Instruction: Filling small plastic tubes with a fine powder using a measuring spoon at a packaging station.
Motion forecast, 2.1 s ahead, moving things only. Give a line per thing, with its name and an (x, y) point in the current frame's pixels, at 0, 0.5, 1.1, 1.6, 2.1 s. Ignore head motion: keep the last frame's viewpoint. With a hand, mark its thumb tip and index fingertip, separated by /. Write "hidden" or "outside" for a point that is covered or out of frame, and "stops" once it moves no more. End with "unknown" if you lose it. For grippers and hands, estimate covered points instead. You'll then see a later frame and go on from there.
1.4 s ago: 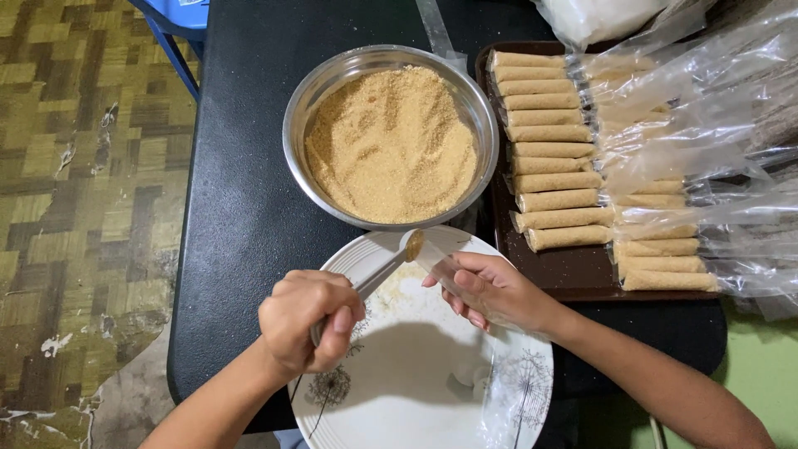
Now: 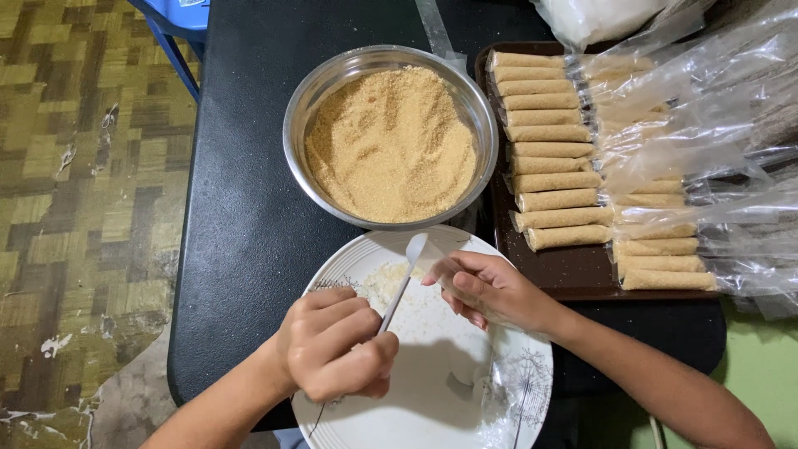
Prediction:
small gray measuring spoon: (399, 296) (402, 297) (404, 298) (335, 185) (335, 197)
left hand: (383, 377)/(377, 342) (394, 381)/(385, 351) (386, 391)/(383, 347) (322, 189)/(333, 197) (304, 181)/(330, 201)
right hand: (458, 278)/(426, 283) (457, 280)/(426, 280) (455, 284)/(425, 279) (443, 315)/(425, 303) (450, 291)/(429, 296)

